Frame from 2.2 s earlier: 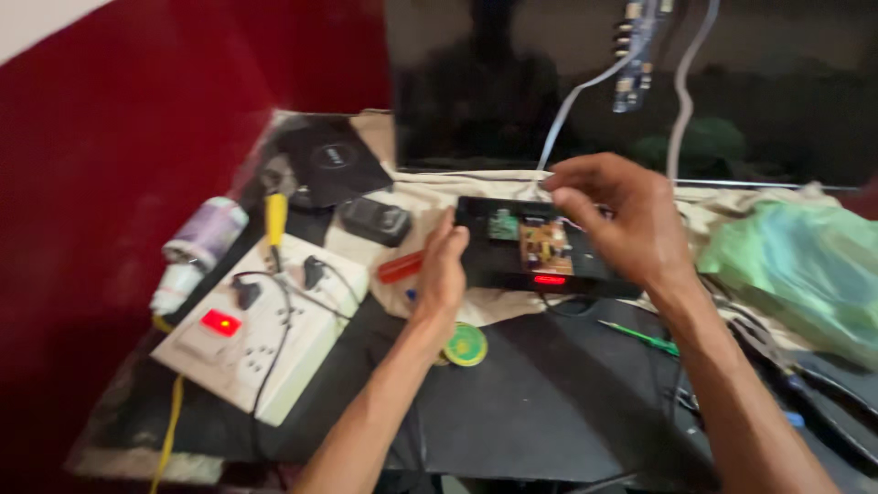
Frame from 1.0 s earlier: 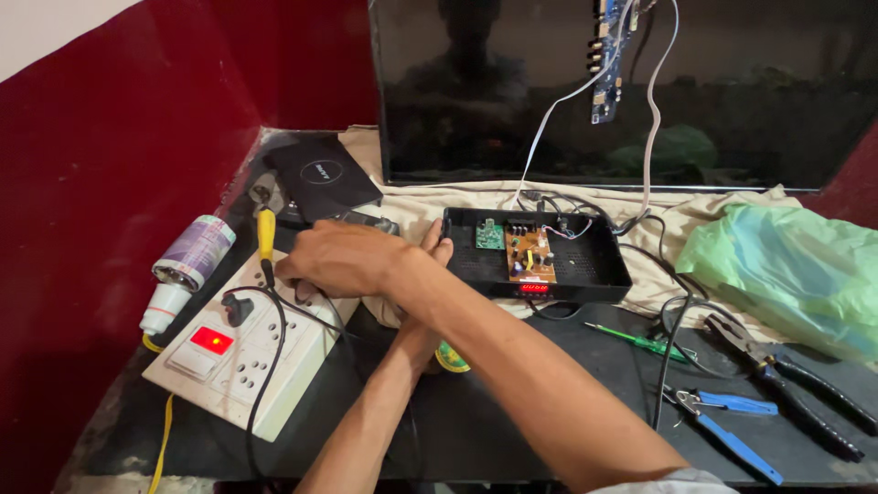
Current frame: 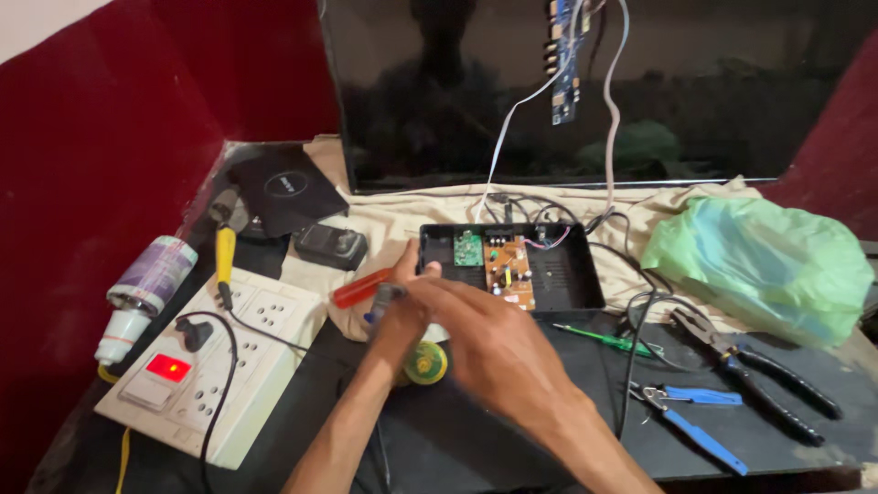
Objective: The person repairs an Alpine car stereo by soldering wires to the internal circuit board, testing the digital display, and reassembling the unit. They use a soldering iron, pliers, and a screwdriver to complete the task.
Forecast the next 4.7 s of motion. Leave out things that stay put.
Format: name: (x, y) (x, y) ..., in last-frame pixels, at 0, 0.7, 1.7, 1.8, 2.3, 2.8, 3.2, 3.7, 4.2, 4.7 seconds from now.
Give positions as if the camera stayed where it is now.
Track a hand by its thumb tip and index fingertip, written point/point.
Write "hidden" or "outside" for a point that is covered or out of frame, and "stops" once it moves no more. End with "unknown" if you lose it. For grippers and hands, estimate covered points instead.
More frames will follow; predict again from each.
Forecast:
black stereo chassis with circuit boards: (510, 269) (555, 263) (528, 287) (530, 295) (520, 297) (527, 295) (537, 291) (542, 293) (561, 321) (561, 321)
black Alpine stereo lid: (287, 185) (287, 185) (287, 185) (287, 185) (287, 185) (282, 186) (285, 175) (288, 174) (311, 187) (467, 258)
black stereo power plug with cord: (386, 295) (328, 284) stops
left hand: (434, 266)/(418, 237) (444, 261)/(421, 201) (464, 264)/(441, 208) (464, 262)/(436, 206) (335, 188)/(300, 185) (298, 200)/(290, 200) (295, 191)/(292, 189) (291, 184)/(272, 174) (306, 245)/(267, 221) (400, 340)/(372, 299)
right hand: (450, 325)/(421, 284) (626, 242)/(617, 224) (625, 236)/(612, 224) (619, 230)/(607, 226) (585, 245)/(593, 232) (564, 262)/(587, 231) (569, 257)/(595, 225) (576, 250)/(599, 220) (531, 270)/(542, 233) (529, 224)/(509, 222)

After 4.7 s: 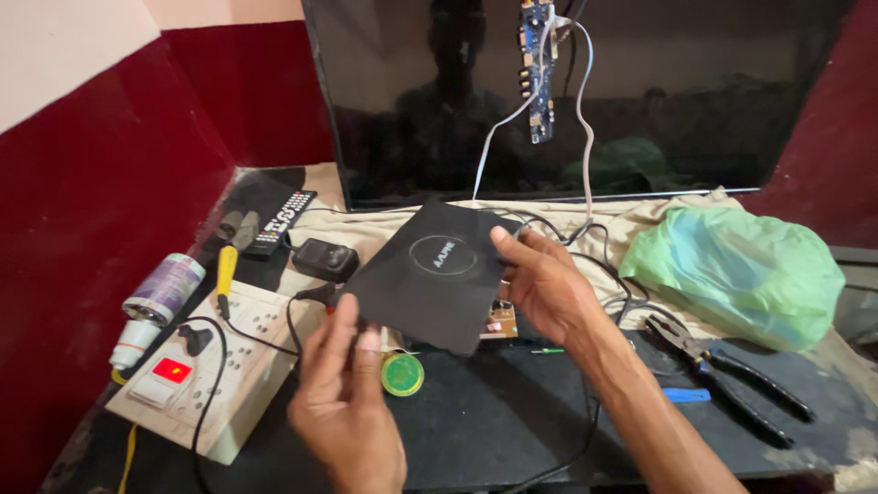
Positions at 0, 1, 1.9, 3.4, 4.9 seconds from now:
black Alpine stereo lid: (439, 263) (532, 258) (493, 236) (495, 271) (497, 274)
left hand: (374, 335)/(351, 299) (445, 284)/(438, 241) (408, 254)/(409, 227) (414, 267)/(418, 249) (414, 268)/(416, 233)
right hand: (499, 233)/(485, 231) (578, 280)/(590, 244) (576, 230)/(579, 212) (561, 303)/(574, 265) (561, 319)/(580, 280)

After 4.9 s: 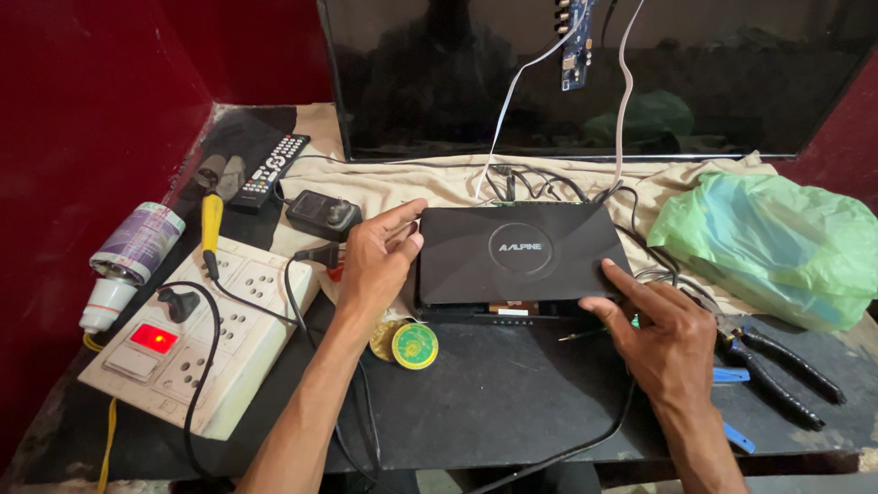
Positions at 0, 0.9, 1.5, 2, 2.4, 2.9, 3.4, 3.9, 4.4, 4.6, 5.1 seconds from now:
black stereo chassis with circuit boards: (510, 313) (510, 313) (510, 313) (510, 313) (510, 313) (510, 313) (510, 313) (516, 309) (519, 307) (518, 310) (521, 197)
black Alpine stereo lid: (519, 251) (523, 206) (518, 212) (519, 213) (519, 233) (515, 252) (513, 257) stops
left hand: (420, 240)/(422, 200) (408, 201)/(431, 188) (402, 200)/(426, 189) (405, 202)/(424, 189) (419, 218)/(422, 196) (432, 242)/(429, 205) (433, 251)/(429, 209) (435, 252)/(425, 207) (436, 251)/(418, 219) (436, 253)/(420, 229) (441, 257)/(421, 195)
right hand: (586, 304)/(610, 261) (628, 215)/(641, 206) (617, 223)/(625, 213) (619, 228)/(626, 216) (610, 262)/(618, 239) (588, 302)/(602, 266) (585, 309)/(597, 269) (584, 309)/(594, 273) (593, 284)/(619, 247) (589, 283)/(627, 245) (602, 283)/(640, 236)

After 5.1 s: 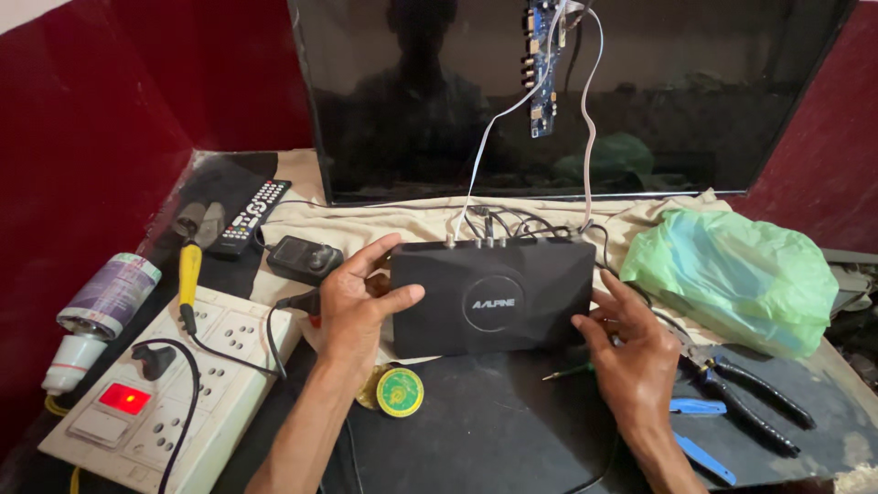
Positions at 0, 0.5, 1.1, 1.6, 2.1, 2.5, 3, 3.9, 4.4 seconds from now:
black stereo chassis with circuit boards: (494, 247) (514, 287) (519, 290) (523, 294) (520, 290) (522, 290) (527, 295) (525, 308) (539, 305)
black Alpine stereo lid: (492, 301) (507, 325) (509, 328) (510, 329) (509, 325) (510, 322) (510, 327) (506, 335) (527, 333)
left hand: (422, 299)/(401, 239) (453, 317)/(439, 255) (455, 316)/(444, 268) (467, 323)/(449, 274) (466, 320)/(450, 272) (466, 322)/(448, 272) (458, 321)/(445, 273) (460, 345)/(449, 281) (441, 335)/(444, 272)
right hand: (577, 319)/(609, 272) (579, 319)/(597, 268) (594, 322)/(603, 271) (599, 322)/(608, 272) (607, 304)/(614, 289) (605, 323)/(609, 267) (616, 340)/(611, 280) (607, 360)/(607, 281) (619, 341)/(616, 280)

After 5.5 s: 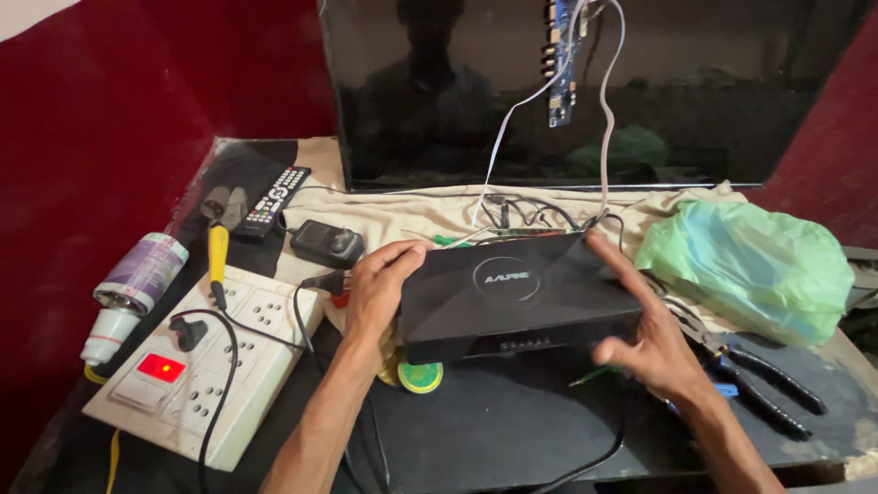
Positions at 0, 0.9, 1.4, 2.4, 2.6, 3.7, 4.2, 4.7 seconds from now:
black stereo chassis with circuit boards: (521, 340) (533, 266) (479, 256) (468, 224) (492, 231) (497, 229) stops
black Alpine stereo lid: (510, 283) (530, 242) (466, 230) (455, 195) (481, 201) stops
green tester screwdriver: (598, 372) (598, 372) (598, 372) (609, 356) (564, 330) (483, 299) stops
left hand: (419, 252)/(429, 247) (482, 307)/(466, 251) (442, 276)/(426, 239) (440, 246)/(412, 214) (464, 250)/(437, 220) (473, 262)/(449, 224) stops
right hand: (583, 346)/(596, 241) (581, 271)/(602, 223) (588, 207)/(606, 158) (610, 363)/(600, 346) (591, 346)/(584, 333) (480, 308)/(482, 289) (468, 316)/(474, 291) (472, 311)/(478, 292)

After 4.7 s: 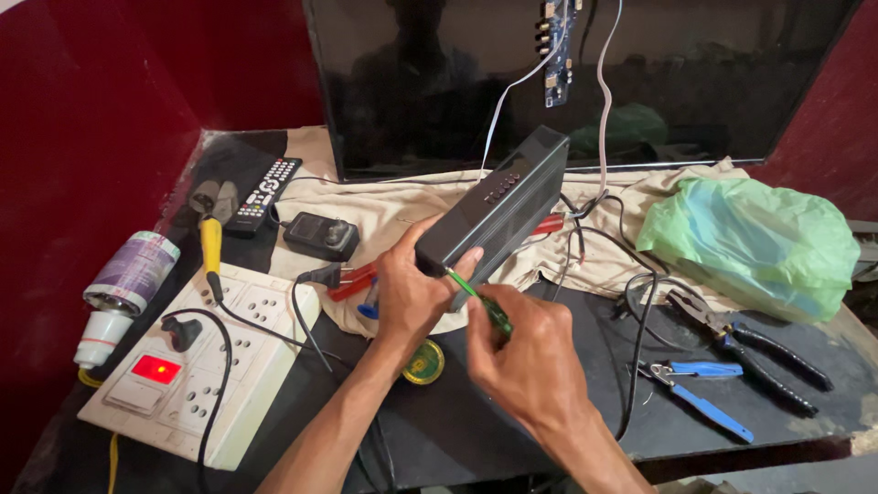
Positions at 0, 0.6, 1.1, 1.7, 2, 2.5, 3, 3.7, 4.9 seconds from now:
green tester screwdriver: (480, 299) (468, 280) (470, 283) (476, 286) (458, 278) (457, 281) (458, 278) (469, 286) (465, 282)
right hand: (473, 305)/(479, 286) (475, 295)/(479, 285) (477, 296)/(467, 291) (472, 309)/(469, 287) (478, 320)/(474, 284) (488, 319)/(475, 289) (492, 322)/(471, 286) (477, 299)/(467, 277) (483, 292)/(466, 275)

